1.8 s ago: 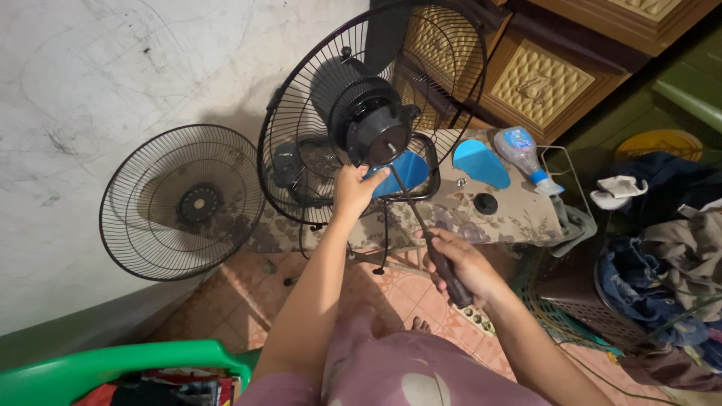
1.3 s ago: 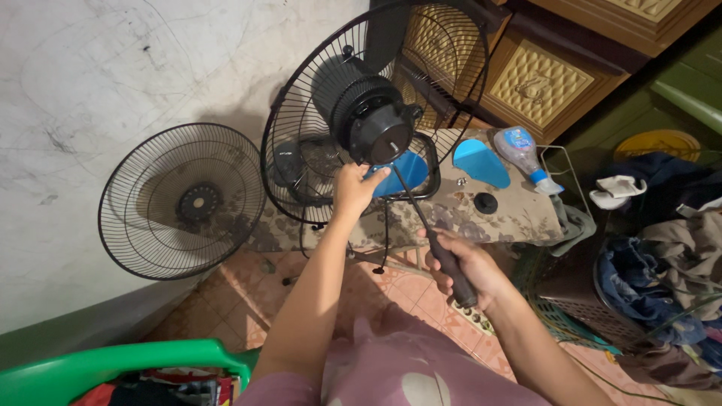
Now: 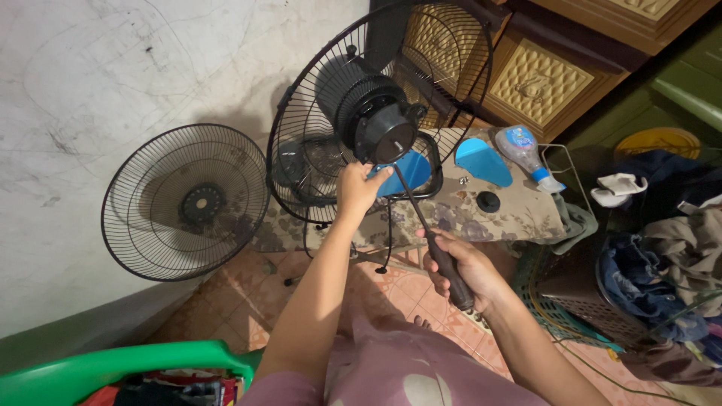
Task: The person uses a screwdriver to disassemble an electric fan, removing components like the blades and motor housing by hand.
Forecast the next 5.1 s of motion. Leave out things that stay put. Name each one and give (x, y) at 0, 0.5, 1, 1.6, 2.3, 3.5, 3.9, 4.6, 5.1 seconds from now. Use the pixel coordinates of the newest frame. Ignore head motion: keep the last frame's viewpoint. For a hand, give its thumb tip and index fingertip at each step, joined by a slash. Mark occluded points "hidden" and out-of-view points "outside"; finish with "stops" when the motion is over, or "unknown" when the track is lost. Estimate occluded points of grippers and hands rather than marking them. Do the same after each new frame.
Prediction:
left hand: (391, 169)/(380, 166) (390, 169)/(384, 162) (390, 169)/(385, 160) (391, 170)/(382, 166) (390, 169)/(379, 169) (395, 174)/(380, 174) (395, 174)/(382, 177) (395, 178)/(377, 185) (395, 177)/(380, 184)
right hand: (440, 238)/(419, 234) (437, 237)/(417, 233) (436, 237)/(416, 234) (438, 237)/(418, 234) (435, 242)/(441, 224) (431, 249)/(410, 240) (441, 246)/(417, 238) (431, 256)/(439, 233) (435, 243)/(434, 240)

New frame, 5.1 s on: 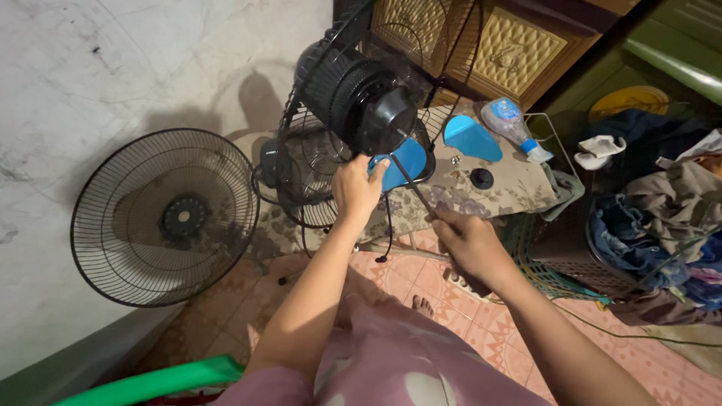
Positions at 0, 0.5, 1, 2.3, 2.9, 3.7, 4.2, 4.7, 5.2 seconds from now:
long black-handled screwdriver: (437, 220) (444, 197) (450, 196) (465, 204) (466, 202) (465, 204) (466, 202) (469, 191) (473, 201)
blue fan blade: (400, 164) (401, 163) (406, 150) (412, 151) (406, 153) stops
left hand: (388, 161)/(373, 169) (388, 159)/(373, 164) (409, 165)/(397, 168) (388, 158)/(384, 154) (382, 160)/(379, 154) stops
right hand: (437, 223)/(435, 220) (467, 222)/(460, 190) (460, 215)/(464, 192) (476, 216)/(472, 223) (470, 219)/(483, 200) (464, 223)/(484, 202) (463, 216)/(483, 205) (467, 223)/(485, 197) (461, 207)/(470, 190)

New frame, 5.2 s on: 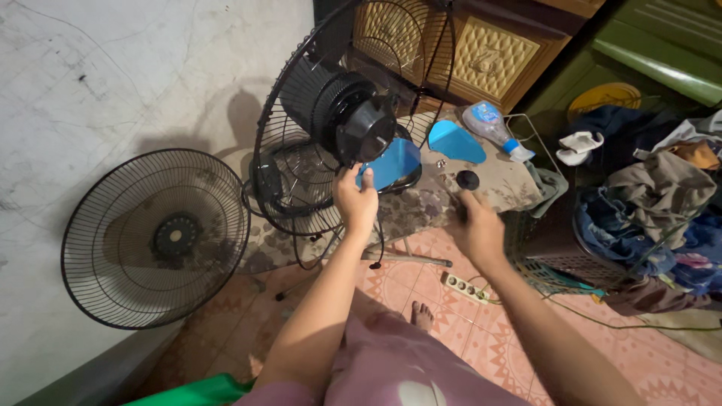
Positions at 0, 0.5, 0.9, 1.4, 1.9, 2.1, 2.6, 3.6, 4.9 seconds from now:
long black-handled screwdriver: (459, 206) (405, 165) (402, 162) (401, 163) (400, 161) (400, 160) (441, 181) (461, 214) (416, 234)
right hand: (448, 214)/(456, 196) (383, 161)/(384, 165) (388, 162)/(392, 165) (389, 164)/(395, 162) (386, 161)/(394, 159) (389, 162)/(395, 155) (422, 183)/(425, 180) (463, 220)/(452, 212) (419, 238)/(405, 231)

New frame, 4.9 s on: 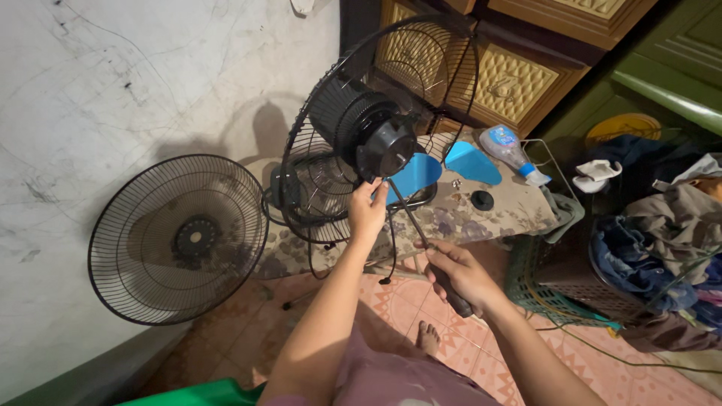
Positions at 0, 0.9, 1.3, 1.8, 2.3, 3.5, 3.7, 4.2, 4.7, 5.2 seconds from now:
long black-handled screwdriver: (429, 248) (438, 235) (440, 239) (435, 231) (438, 229) (449, 233) (449, 238) stops
left hand: (386, 183)/(384, 175) (386, 186)/(383, 179) (387, 188)/(370, 181) (382, 190)/(376, 188) (407, 184)/(406, 193) (385, 188)/(378, 182) (397, 188)/(391, 193) (403, 187)/(410, 197) (402, 186)/(410, 194) (407, 187)/(415, 194)
right hand: (431, 252)/(418, 245) (449, 255)/(448, 229) (443, 245)/(435, 245) (451, 250)/(450, 237) (448, 250)/(448, 225) (458, 266)/(451, 222) (447, 253)/(466, 230) (447, 261)/(462, 242) (451, 245)/(450, 238) (444, 255)/(455, 237)

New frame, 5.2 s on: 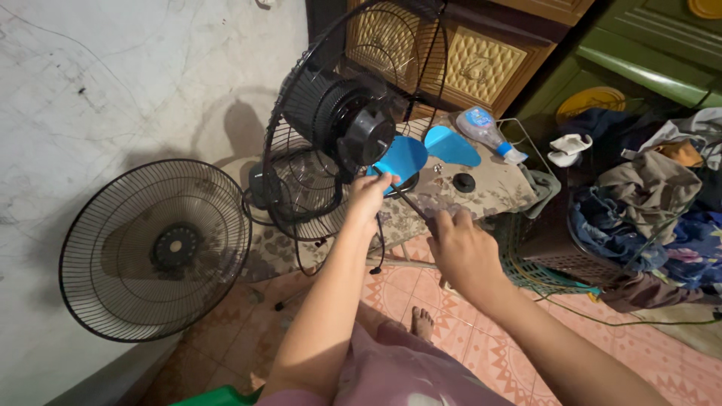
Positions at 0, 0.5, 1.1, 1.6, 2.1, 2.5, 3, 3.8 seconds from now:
long black-handled screwdriver: (431, 223) (426, 223) (432, 215) (442, 200) (437, 200) (478, 201) (508, 174) (488, 168)
blue fan blade: (400, 160) (404, 157) (401, 163) (407, 166) (406, 178) (438, 195) (473, 167) (464, 143)
left hand: (389, 174)/(397, 180) (391, 173)/(400, 177) (377, 166)/(369, 161) (378, 167)/(374, 166) (378, 178)/(374, 173) (414, 186)/(418, 181) (453, 164)/(452, 158) (438, 167)/(431, 170)
right hand: (429, 238)/(440, 220) (425, 233)/(428, 219) (433, 228)/(439, 215) (417, 203)/(421, 200) (424, 177)/(443, 175) (459, 196)/(464, 205) (492, 170)/(499, 172) (488, 147)/(492, 146)

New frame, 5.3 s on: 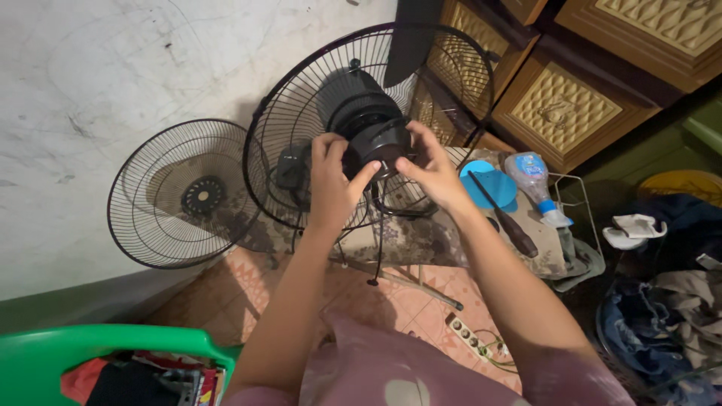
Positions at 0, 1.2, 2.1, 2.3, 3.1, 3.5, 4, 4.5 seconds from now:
black plastic blade hub: (380, 149) (572, 204) (567, 207) (500, 184) (430, 181) stops
left hand: (377, 167)/(350, 149) (503, 234)/(509, 206) (526, 230)/(530, 207) (484, 214)/(476, 182) (462, 228)/(462, 214) (370, 167)/(362, 155) (371, 154)/(354, 127) (270, 142)/(263, 137)
right hand: (399, 164)/(406, 127) (581, 230)/(587, 221) (592, 222)/(581, 215) (521, 193)/(516, 191) (504, 172)/(504, 171) (421, 157)/(404, 173) (394, 150)/(397, 165) (490, 113)/(489, 102)

